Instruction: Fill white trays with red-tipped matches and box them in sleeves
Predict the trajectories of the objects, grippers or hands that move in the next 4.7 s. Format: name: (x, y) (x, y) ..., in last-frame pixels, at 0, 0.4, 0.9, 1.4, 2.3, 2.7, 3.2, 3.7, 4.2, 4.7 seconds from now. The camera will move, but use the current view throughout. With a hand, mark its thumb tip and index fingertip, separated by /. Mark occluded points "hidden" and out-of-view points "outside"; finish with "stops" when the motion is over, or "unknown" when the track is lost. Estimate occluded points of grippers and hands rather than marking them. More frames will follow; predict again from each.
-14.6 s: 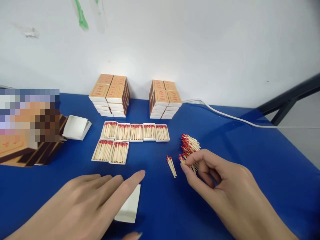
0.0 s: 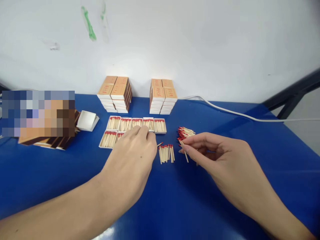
red-tipped match: (158, 145) (154, 146) hidden hidden (156, 153) stops
red-tipped match: (185, 152) (185, 152) (185, 152) (180, 154) (171, 153) (172, 150) (171, 148) (171, 150) (170, 153) (170, 154)
left hand: (146, 148)/(149, 156) (148, 150)/(148, 161) (153, 153)/(154, 165) (154, 156)/(156, 166) (129, 158)/(126, 172) (131, 161)/(133, 175) (131, 163)/(133, 175) (132, 162)/(135, 174) (132, 165)/(134, 177) (131, 163)/(133, 177)
right hand: (181, 144)/(180, 145) (181, 142)/(182, 144) (182, 143)/(181, 145) (173, 145)/(177, 145) (168, 144)/(171, 145) (171, 142)/(171, 143) (175, 141)/(171, 141) (177, 141)/(172, 140) (172, 156)/(171, 157) (168, 162)/(168, 165)

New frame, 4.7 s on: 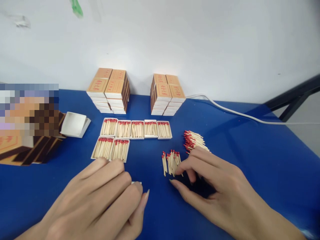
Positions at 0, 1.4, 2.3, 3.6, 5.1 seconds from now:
red-tipped match: hidden hidden hidden (192, 161) (183, 157)
left hand: (135, 182)/(139, 203) (161, 218)/(171, 181) (159, 228)/(167, 191) (155, 219)/(166, 190) (156, 216)/(165, 190)
right hand: (177, 174)/(178, 180) (175, 172)/(170, 147) (190, 159)/(179, 145) (202, 161)/(201, 165) (186, 156)/(193, 165)

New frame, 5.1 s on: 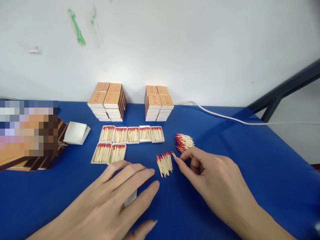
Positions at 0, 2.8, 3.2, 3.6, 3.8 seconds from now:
empty white matchbox tray: (130, 197) hidden (143, 212) (145, 211) (146, 210)

